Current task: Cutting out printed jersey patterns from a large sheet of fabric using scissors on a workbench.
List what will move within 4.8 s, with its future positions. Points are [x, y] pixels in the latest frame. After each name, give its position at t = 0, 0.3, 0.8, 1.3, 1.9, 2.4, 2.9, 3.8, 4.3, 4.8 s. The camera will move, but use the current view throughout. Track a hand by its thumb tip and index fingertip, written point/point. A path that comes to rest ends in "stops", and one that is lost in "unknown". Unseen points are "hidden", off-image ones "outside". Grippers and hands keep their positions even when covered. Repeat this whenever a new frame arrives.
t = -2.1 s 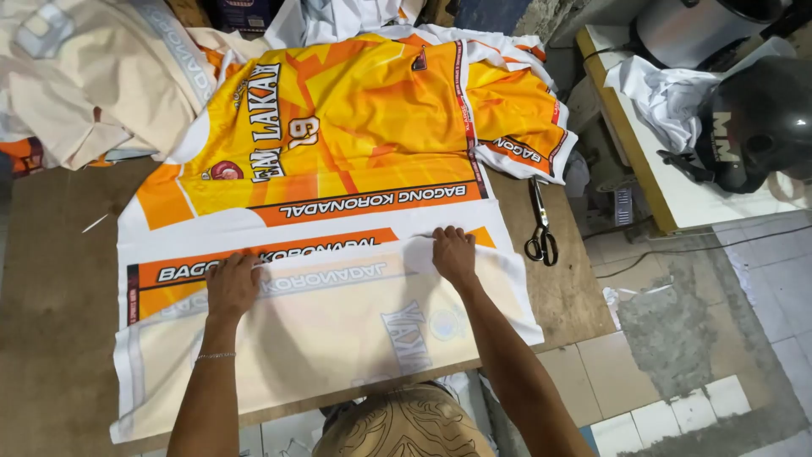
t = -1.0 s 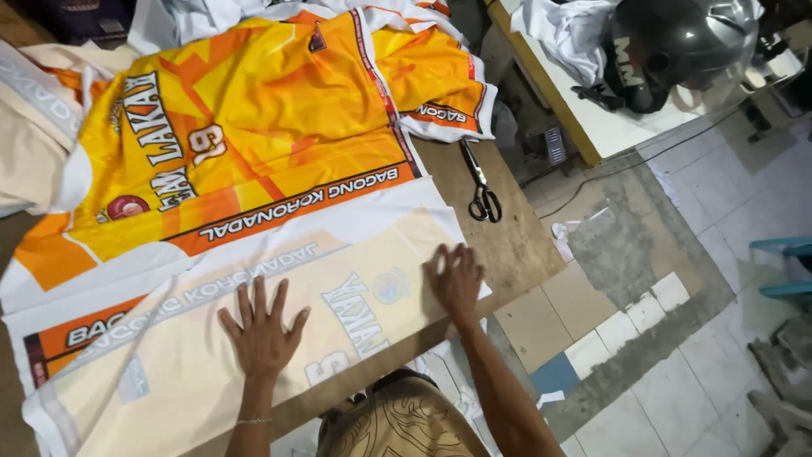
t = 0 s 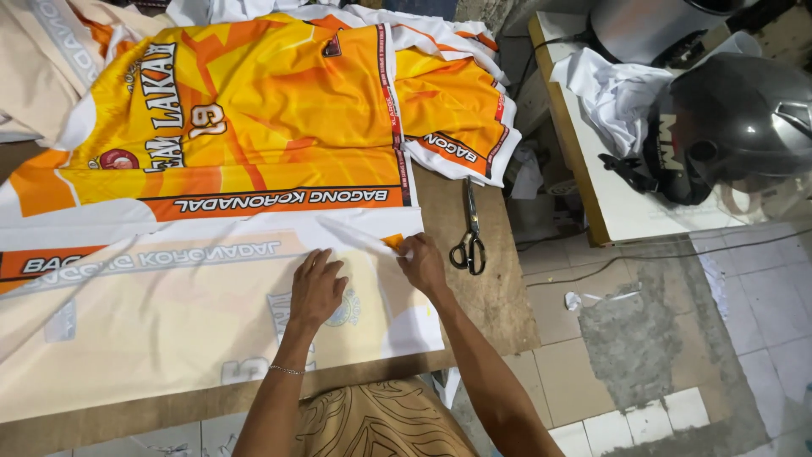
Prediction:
folded cream jersey panel: [216, 311] [212, 314] [215, 314] [243, 310] [270, 307] [264, 308] [266, 299] [250, 305] [259, 301] [231, 303]
left hand: [345, 278]/[341, 264] [347, 280]/[341, 262] [349, 279]/[333, 249] [302, 267]/[286, 239] [9, 299]/[14, 290] [86, 301]/[70, 287] [36, 249]/[32, 239] outside [14, 250]/[2, 236] [40, 276]/[29, 261]
right hand: [399, 260]/[402, 252] [416, 227]/[416, 213] [416, 219]/[413, 214] [366, 275]/[372, 248] [274, 279]/[289, 254] [255, 290]/[271, 266] [237, 295]/[263, 267] [238, 298]/[265, 268] [241, 297]/[267, 265] [351, 294]/[360, 274]

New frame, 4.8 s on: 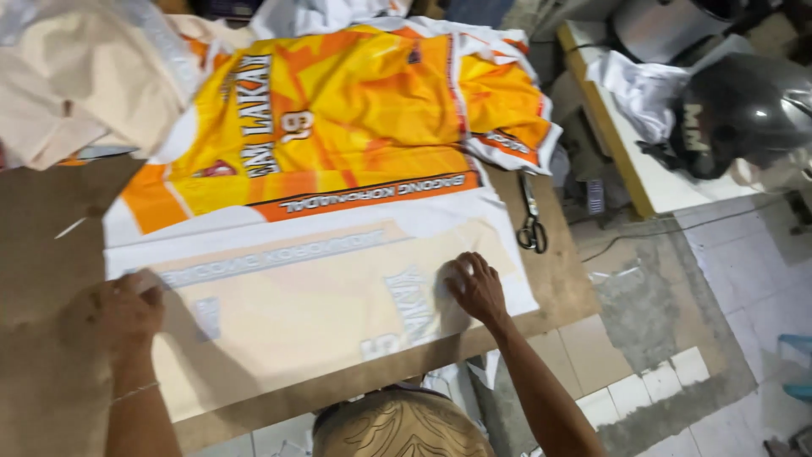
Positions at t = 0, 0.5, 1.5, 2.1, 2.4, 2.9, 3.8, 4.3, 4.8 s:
black-handled scissors: [530, 218] [530, 216] [541, 267] [580, 278] [557, 263] [543, 258] [508, 247] [501, 254] [493, 263]
folded cream jersey panel: [324, 311] [324, 311] [324, 311] [324, 311] [324, 311] [332, 307] [345, 310] [351, 308] [354, 306]
left hand: [151, 291]/[138, 277] [517, 329]/[504, 310] [366, 317]/[331, 307] [538, 314]/[516, 294] [557, 306]/[533, 290] [562, 304]/[534, 293] [564, 302]/[538, 289] [561, 298]/[534, 288] [558, 296]/[533, 289]
right hand: [447, 281]/[452, 262] [528, 244]/[527, 238] [542, 289]/[553, 281] [606, 294]/[593, 287] [593, 267]/[575, 264] [576, 265]/[557, 255] [542, 249]/[521, 239] [537, 250]/[515, 245] [527, 258]/[503, 253]

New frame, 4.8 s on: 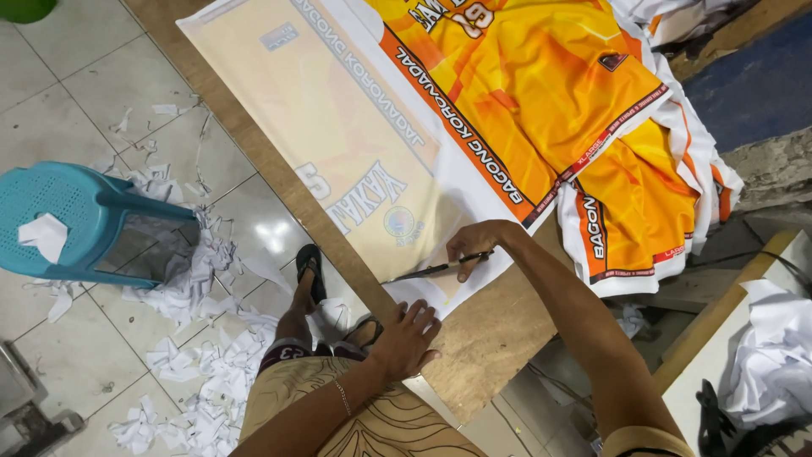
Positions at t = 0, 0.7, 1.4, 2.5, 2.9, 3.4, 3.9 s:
black-handled scissors: [441, 268] [418, 344] [397, 364] [411, 372] [411, 336] [440, 320] [442, 319]
left hand: [441, 353]/[436, 323] [398, 267]/[409, 261] [455, 260]/[457, 236] [485, 203]/[484, 204] [469, 246]/[482, 227] [444, 259]/[457, 234] [439, 270]/[463, 237]
right hand: [460, 282]/[456, 268] [401, 364]/[411, 353] [392, 367]/[374, 361] [399, 376]/[403, 392] [399, 352]/[383, 346] [415, 336]/[429, 341] [415, 322]/[429, 346]

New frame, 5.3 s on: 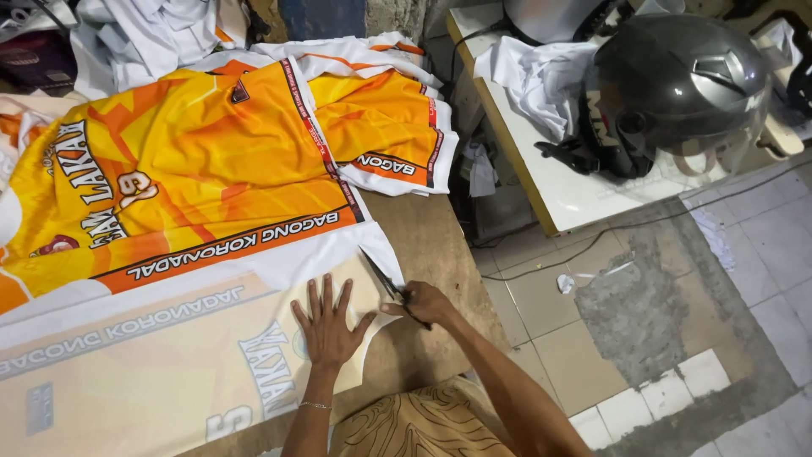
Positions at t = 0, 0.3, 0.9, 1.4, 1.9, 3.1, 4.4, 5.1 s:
black-handled scissors: [396, 291] [460, 273] [419, 222] [397, 229] [369, 242] [347, 258] [301, 310] [266, 318]
left hand: [374, 315]/[349, 280] [392, 314]/[369, 280] [431, 312]/[409, 285] [434, 309]/[411, 284] [430, 311]/[408, 285] [303, 346]/[256, 327] [291, 351]/[248, 330] [295, 351]/[247, 330]
right hand: [380, 307]/[401, 298] [476, 287]/[474, 271] [437, 233]/[436, 223] [416, 240]/[418, 230] [388, 254]/[394, 239] [369, 273]/[361, 249] [299, 339]/[324, 319] [249, 340]/[287, 333]

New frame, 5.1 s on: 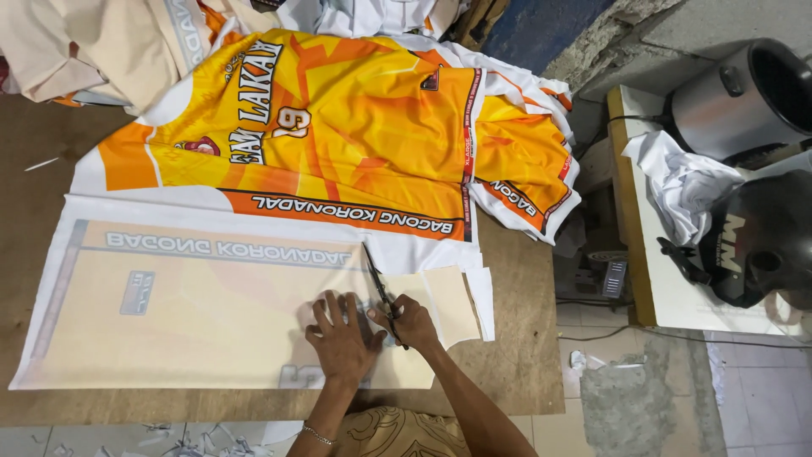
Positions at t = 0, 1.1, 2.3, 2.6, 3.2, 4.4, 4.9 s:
black-handled scissors: [383, 296] [402, 247] [357, 243] [341, 239] [314, 236] [240, 235] [191, 228]
left hand: [382, 333]/[347, 296] [382, 337]/[348, 293] [208, 319]/[150, 325] [199, 322]/[132, 323] [192, 323]/[127, 323] [216, 298]/[193, 267] [210, 302]/[186, 266]
right hand: [368, 311]/[392, 317] [414, 266]/[425, 255] [364, 262]/[389, 247] [355, 260]/[366, 243] [326, 257]/[343, 243] [246, 263]/[263, 241] [195, 260]/[217, 226]

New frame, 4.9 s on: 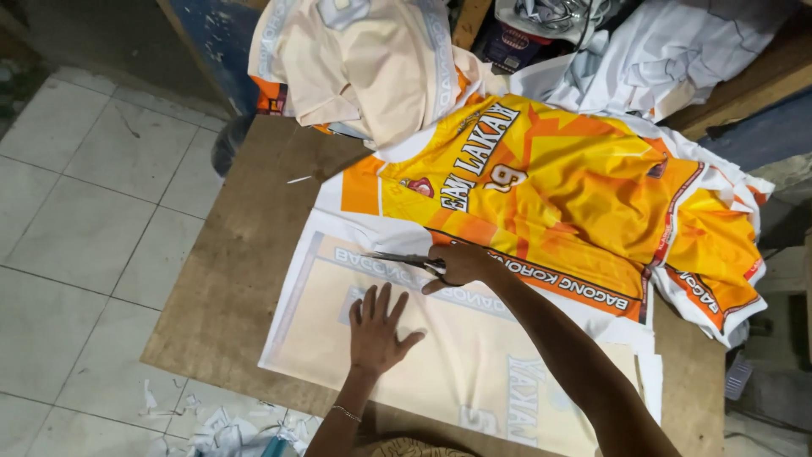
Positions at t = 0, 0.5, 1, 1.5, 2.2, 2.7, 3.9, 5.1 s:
black-handled scissors: [414, 260] [387, 255] [354, 248] [337, 233] [566, 373] outside [298, 426] [322, 347]
folded cream jersey panel: [444, 349] [444, 349] [444, 349] [444, 349] [456, 354] [478, 369] [455, 358] [465, 360]
left hand: [423, 332]/[405, 293] [416, 329]/[402, 295] [416, 327]/[399, 292] [415, 315]/[403, 280] [345, 319]/[336, 305] [306, 366]/[290, 328] [299, 395]/[294, 364] [301, 398]/[292, 370]
right hand: [420, 292]/[428, 261] [390, 288]/[403, 258] [354, 279]/[374, 249] [335, 265]/[350, 231] [560, 413]/[570, 399] outside [276, 437]/[289, 440] [302, 345]/[314, 358]

